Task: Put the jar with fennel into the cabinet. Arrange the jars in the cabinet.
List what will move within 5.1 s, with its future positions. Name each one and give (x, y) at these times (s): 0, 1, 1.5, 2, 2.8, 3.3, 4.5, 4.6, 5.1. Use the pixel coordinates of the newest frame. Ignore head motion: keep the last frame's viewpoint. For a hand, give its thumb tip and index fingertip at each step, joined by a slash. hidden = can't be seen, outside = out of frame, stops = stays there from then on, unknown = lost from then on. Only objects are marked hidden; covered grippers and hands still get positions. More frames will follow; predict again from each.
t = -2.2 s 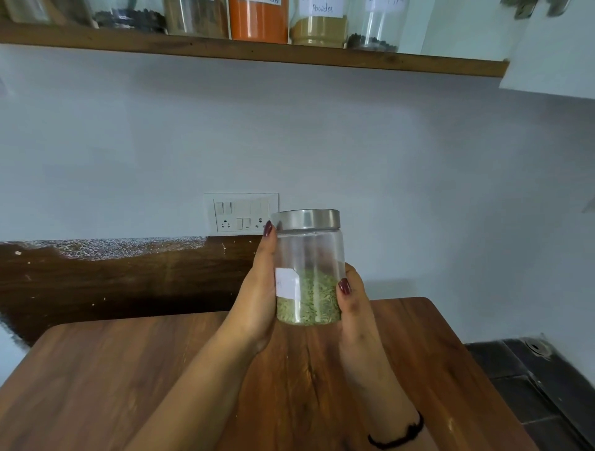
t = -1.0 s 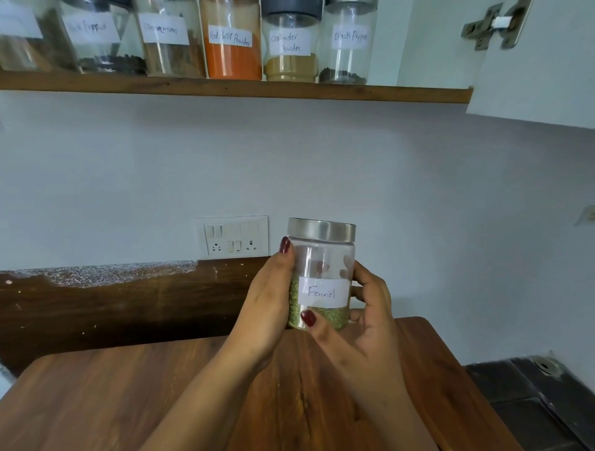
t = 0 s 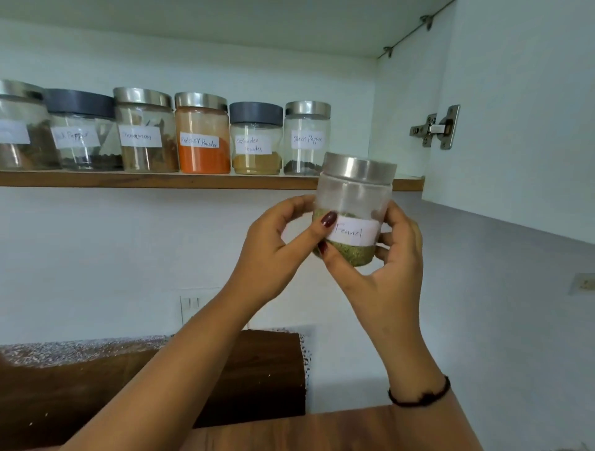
fennel jar with steel lid: (352, 209) (362, 142) (355, 141) (351, 140) (349, 141) (336, 129) stops
left hand: (329, 215)/(321, 197) (347, 157)/(334, 130) (344, 178)/(336, 160) (337, 184)/(336, 165) (277, 174)/(278, 153) (33, 155)/(44, 132) outside outside outside
right hand: (319, 247)/(375, 200) (345, 163)/(388, 132) (336, 165)/(377, 143) (333, 162)/(365, 150) (343, 158)/(368, 149) (189, 149)/(199, 145) outside outside outside

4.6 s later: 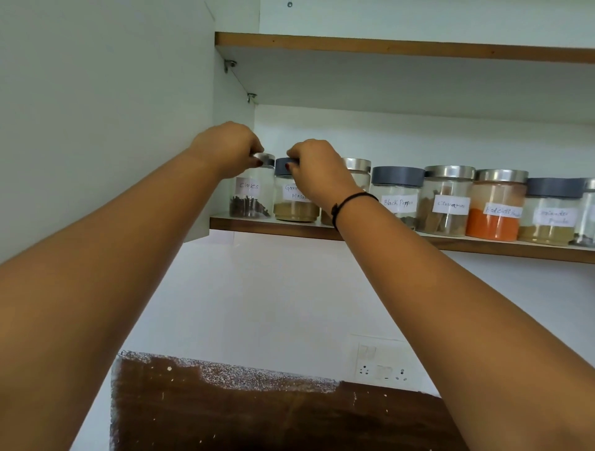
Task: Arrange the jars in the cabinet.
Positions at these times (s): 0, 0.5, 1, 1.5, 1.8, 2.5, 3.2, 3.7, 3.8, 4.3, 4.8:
cinnamon jar with steel lid: (357, 178) (357, 178) (357, 178) (357, 178) (357, 178) (357, 178) (357, 178) (357, 178) (357, 178) (362, 195) (357, 193)
garam masala jar with grey lid: (296, 191) (298, 192) (297, 192) (298, 192) (299, 192) (300, 193) (299, 193) (310, 193) stops
cloves jar with steel lid: (253, 186) (256, 187) (258, 188) (261, 188) (264, 189) (268, 189) (270, 190) (285, 180) stops
left hand: (262, 159)/(257, 154) (267, 161)/(266, 156) (271, 163)/(269, 159) (275, 166)/(271, 159) (274, 169)/(271, 161) (277, 165)/(274, 164) (274, 165)/(274, 161) (303, 163)/(308, 159) (317, 161)/(323, 155) (368, 170)/(367, 166) (360, 174)/(347, 165)
right hand: (300, 165)/(298, 170) (298, 162)/(295, 158) (303, 167)/(298, 162) (302, 165)/(295, 164) (301, 163)/(295, 164) (300, 174)/(302, 174) (309, 177)/(308, 179) (316, 159)/(309, 158) (329, 152)/(323, 154) (384, 163)/(394, 165) (391, 175)/(391, 171)

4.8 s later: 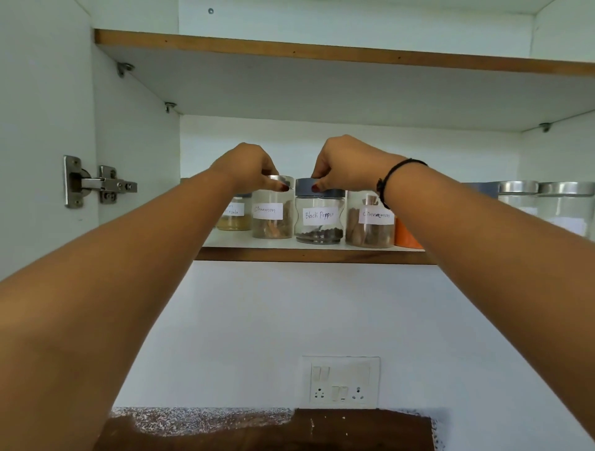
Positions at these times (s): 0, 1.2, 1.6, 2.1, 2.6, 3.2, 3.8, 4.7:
red chilli powder jar with steel lid: (405, 232) (405, 232) (405, 232) (405, 232) (405, 232) (419, 213) (414, 212) (403, 213)
black pepper jar with grey lid: (319, 211) (304, 210) (303, 209) (309, 213) stops
cinnamon jar with steel lid: (272, 207) (269, 208) (269, 208) (267, 190) stops
left hand: (285, 186)/(275, 176) (273, 187)/(266, 188) (273, 187)/(267, 189) (273, 181)/(263, 179) (360, 177)/(365, 162) (370, 183)/(373, 173) (372, 182)/(373, 173) (364, 186)/(363, 176)
right hand: (311, 185)/(315, 181) (308, 188)/(306, 191) (304, 189)/(301, 185) (312, 187)/(306, 187) (385, 142)/(383, 148) (411, 174)/(415, 179) (409, 181)/(411, 185) (403, 180)/(403, 182)

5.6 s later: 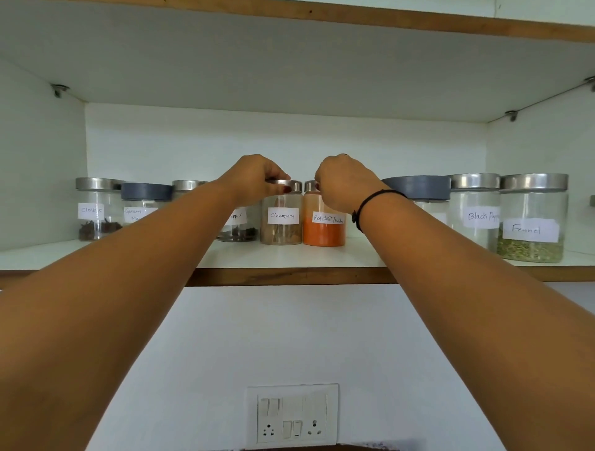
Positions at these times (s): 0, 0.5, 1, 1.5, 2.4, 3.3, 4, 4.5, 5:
black pepper jar with steel lid: (475, 212) (475, 212) (475, 212) (475, 212) (475, 212) (481, 218) (434, 217) (406, 216) (410, 216)
coriander powder jar with grey lid: (419, 205) (419, 205) (419, 205) (419, 205) (419, 205) (427, 219) (398, 218) (379, 217) (378, 218)
cinnamon jar with steel lid: (281, 213) (280, 213) (280, 213) (280, 213) (336, 204) stops
left hand: (286, 188)/(289, 179) (283, 190)/(286, 183) (278, 190)/(285, 179) (279, 190)/(283, 175) (326, 162)/(330, 166) (421, 191)/(409, 184) (386, 196)/(377, 191) (369, 196)/(361, 193) (362, 195)/(359, 191)
right hand: (333, 180)/(329, 188) (316, 193)/(320, 191) (317, 200)/(319, 160) (319, 209)/(317, 174) (328, 179)/(328, 188) (476, 177)/(471, 191) (439, 181)/(420, 184) (406, 185)/(390, 184) (411, 190)/(407, 192)

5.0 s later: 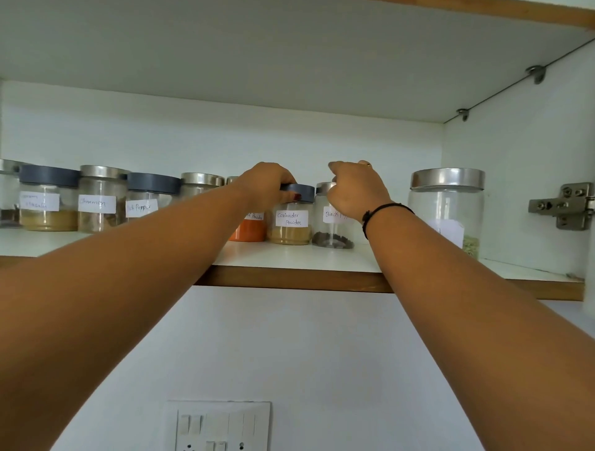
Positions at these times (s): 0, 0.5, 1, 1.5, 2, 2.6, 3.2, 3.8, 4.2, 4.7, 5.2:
fennel jar with steel lid: (446, 211) (446, 211) (446, 211) (446, 211) (446, 211) (443, 222) (425, 220) (395, 220) (384, 220) (378, 219) (377, 218)
coriander powder jar with grey lid: (291, 215) (292, 215) (292, 214) (292, 201) stops
left hand: (292, 192)/(293, 188) (287, 192)/(298, 179) (287, 192)/(296, 175) (299, 169)/(302, 167) (385, 169)/(378, 157) (424, 188)/(420, 172) (420, 193)/(409, 180) (391, 201)/(380, 188) (383, 199)/(372, 188) (371, 198)/(361, 189) (367, 200)/(358, 195)
right hand: (341, 188)/(337, 190) (338, 197)/(333, 197) (334, 205)/(323, 199) (324, 202)/(318, 189) (396, 132)/(385, 132) (436, 158)/(437, 175) (424, 179)/(423, 178) (406, 183)/(401, 177) (402, 194)/(392, 187) (404, 210)/(391, 198) (403, 221)/(389, 199)

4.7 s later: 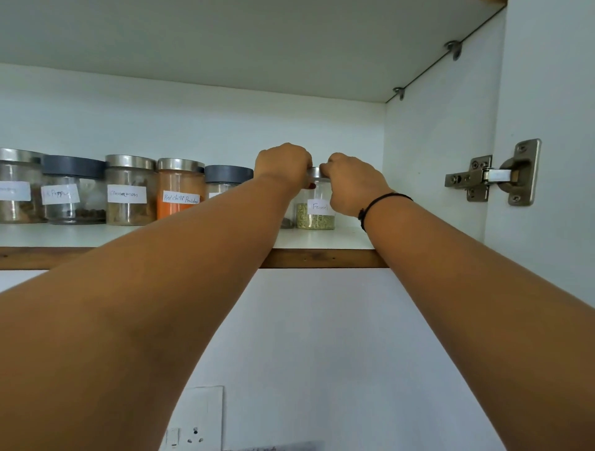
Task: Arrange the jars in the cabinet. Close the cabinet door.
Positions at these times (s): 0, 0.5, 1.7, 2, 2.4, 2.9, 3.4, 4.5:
fennel jar with steel lid: (316, 199) (316, 199) (305, 189) (305, 189) (305, 189) (305, 189) hidden hidden
left hand: (311, 179)/(302, 170) (307, 181)/(299, 176) (288, 176)/(289, 160) (252, 159)/(256, 167) (120, 131)/(146, 139) unknown
right hand: (340, 190)/(329, 178) (339, 200)/(327, 179) (308, 169)/(305, 178) (259, 152)/(264, 172) (130, 123)/(149, 153) unknown

